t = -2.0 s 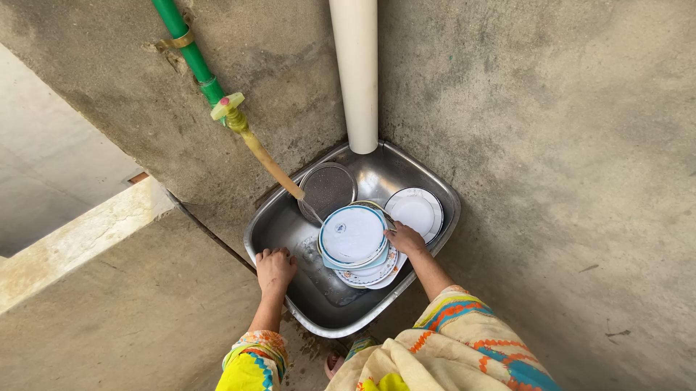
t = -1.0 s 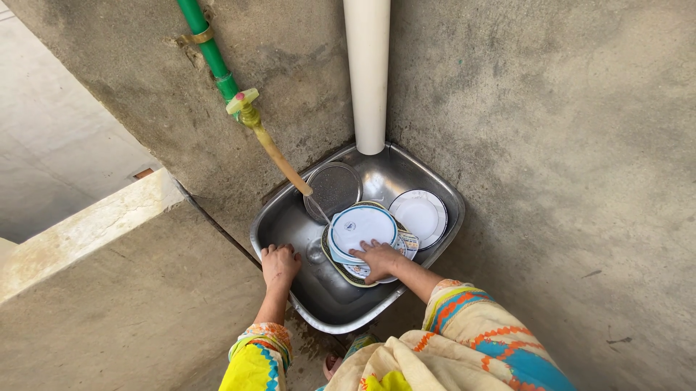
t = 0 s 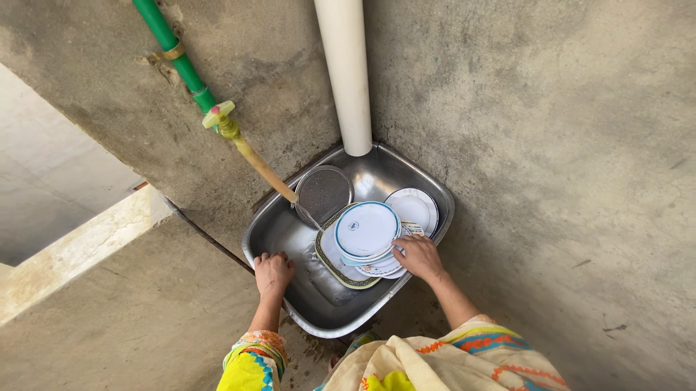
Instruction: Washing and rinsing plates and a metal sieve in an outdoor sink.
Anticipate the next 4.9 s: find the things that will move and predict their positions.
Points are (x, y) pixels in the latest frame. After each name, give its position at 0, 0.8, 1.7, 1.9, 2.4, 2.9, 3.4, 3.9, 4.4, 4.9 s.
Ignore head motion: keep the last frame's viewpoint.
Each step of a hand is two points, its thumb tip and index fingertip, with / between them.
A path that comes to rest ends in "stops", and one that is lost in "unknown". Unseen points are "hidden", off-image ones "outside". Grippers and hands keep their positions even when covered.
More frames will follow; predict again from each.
round metal sieve: (323, 194) (323, 194) (323, 191) (320, 186) (355, 220) (333, 228) (327, 218) (341, 222) (326, 222) (327, 212)
left hand: (290, 261)/(284, 260) (301, 264)/(289, 250) (307, 195)/(299, 194) (298, 197)/(297, 198) (328, 233)/(329, 232) (305, 236)/(307, 233) (300, 234)/(300, 228) (308, 234)/(310, 233) (295, 228)/(298, 220) (296, 230)/(300, 224)

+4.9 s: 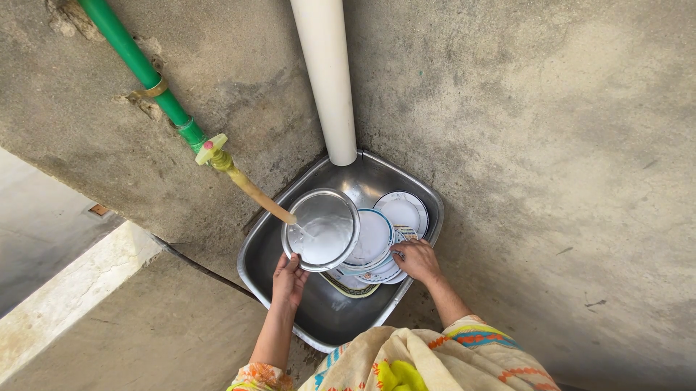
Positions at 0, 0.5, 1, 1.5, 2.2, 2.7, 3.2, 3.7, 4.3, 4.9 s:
round metal sieve: (321, 229) (327, 223) (314, 234) (306, 250) (316, 257) (317, 260) (335, 243) (350, 241) (359, 233) (359, 233)
square white plate with black-gold border: (348, 282) (348, 282) (348, 282) (348, 282) (348, 282) (348, 282) (348, 282) (348, 282) (332, 275) (332, 273)
left hand: (294, 254)/(296, 247) (299, 238)/(302, 232) (298, 237)/(295, 229) (292, 241)/(289, 235) (313, 246)/(310, 239) (306, 246)/(299, 237) (307, 246)/(305, 240) (328, 253)/(316, 242) (337, 268)/(324, 253) (340, 272)/(321, 267)
right hand: (394, 256)/(392, 249) (394, 256)/(392, 249) (393, 255)/(392, 248) (394, 256)/(392, 249) (393, 256)/(392, 249) (394, 255)/(392, 249) (392, 254)/(391, 247) (392, 255)/(390, 248) (366, 277)/(362, 250) (374, 291)/(355, 250)

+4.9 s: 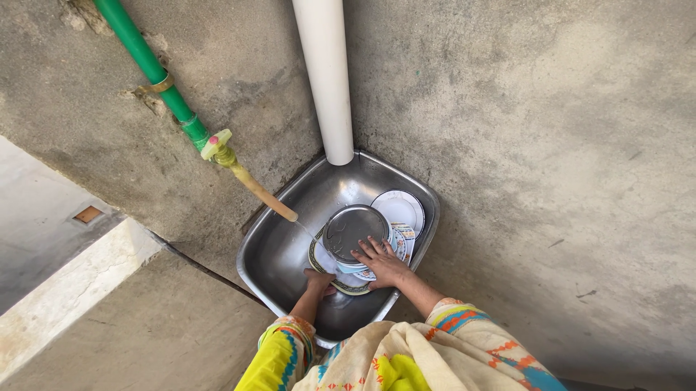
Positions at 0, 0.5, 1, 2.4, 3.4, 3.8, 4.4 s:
square white plate with black-gold border: (336, 267) (337, 266) (335, 269) (338, 251) (331, 251) (325, 258) (328, 264)
square white plate with black-gold border: hidden hidden hidden hidden (325, 288) (317, 300) (319, 305)
left hand: (336, 274)/(317, 269) (341, 278)/(319, 272) (339, 279)/(317, 271) (319, 258)/(312, 253) (300, 267)/(299, 266) (290, 273)/(285, 273) (282, 284)/(265, 276)
right hand: (371, 291)/(351, 250) (380, 275)/(351, 253) (382, 276)/(352, 256) (381, 270)/(352, 246) (382, 275)/(354, 252) stops

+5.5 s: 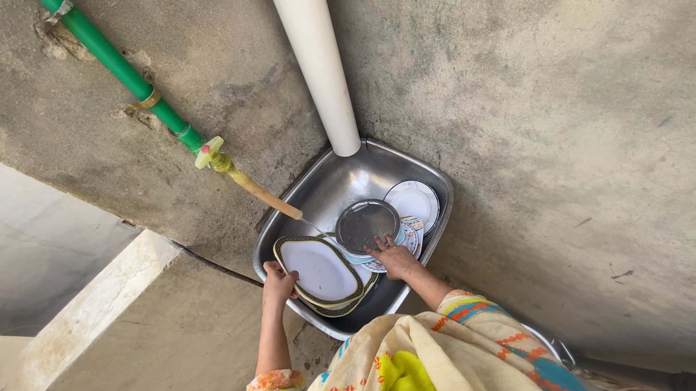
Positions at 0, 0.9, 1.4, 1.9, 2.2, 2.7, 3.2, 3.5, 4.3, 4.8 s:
square white plate with black-gold border: (319, 270) (328, 255) (347, 241) stops
left hand: (295, 273)/(280, 267) (287, 268)/(287, 258) (313, 263)/(316, 252) (315, 257)/(309, 245) (313, 256)/(305, 242) (319, 261)/(320, 257) (315, 261)/(308, 245) (311, 259)/(310, 248) (310, 259)/(303, 242) (312, 261)/(313, 250)
right hand: (394, 267)/(365, 247) (367, 279)/(366, 240) (394, 214)/(385, 225) (386, 231)/(380, 221) (385, 234)/(382, 231) (388, 230)/(384, 218) (388, 230)/(386, 217) (386, 232)/(381, 226) (386, 232)/(381, 218) (382, 232)/(380, 217)

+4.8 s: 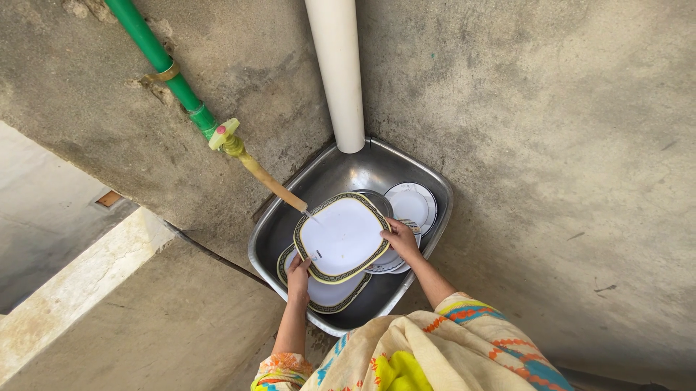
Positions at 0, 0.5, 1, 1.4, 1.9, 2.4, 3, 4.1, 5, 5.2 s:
left hand: (308, 258)/(309, 247) (309, 259)/(304, 243) (310, 260)/(312, 249) (315, 268)/(311, 251) (301, 259)/(301, 247) (311, 268)/(299, 242) (298, 252)/(299, 246) (267, 257)/(290, 242) (295, 255)/(296, 240) (294, 255)/(295, 240)
right hand: (381, 233)/(379, 218) (384, 230)/(386, 214) (384, 232)/(382, 220) (383, 230)/(386, 213) (380, 237)/(379, 228) (378, 233)/(383, 216) (377, 237)/(387, 227) (382, 233)/(385, 231) (387, 225)/(382, 217) (386, 229)/(381, 218)

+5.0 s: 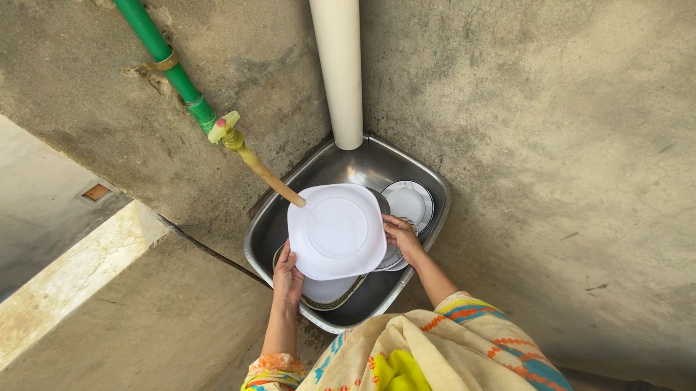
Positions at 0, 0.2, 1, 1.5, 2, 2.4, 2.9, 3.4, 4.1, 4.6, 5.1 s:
square white plate with black-gold border: (336, 230) (336, 232) (349, 236) (347, 228) (343, 236) (342, 236) (339, 231) (345, 240) (356, 226) (367, 219) (316, 288)
left hand: (293, 252)/(293, 237) (291, 252)/(292, 237) (308, 257)/(309, 244) (311, 261)/(304, 240) (299, 256)/(298, 238) (297, 257)/(296, 238) (299, 257)/(296, 238) (308, 258)/(301, 247) (321, 260)/(308, 251) (197, 334)/(146, 352) (307, 304)/(302, 289)
right hand: (385, 223)/(379, 215) (383, 227)/(378, 217) (391, 222)/(388, 210) (392, 221)/(390, 205) (386, 228)/(382, 217) (385, 229)/(381, 217) (384, 232)/(382, 210) (387, 229)/(383, 214) (392, 214)/(395, 194) (392, 232)/(382, 209) (340, 293)/(319, 278)

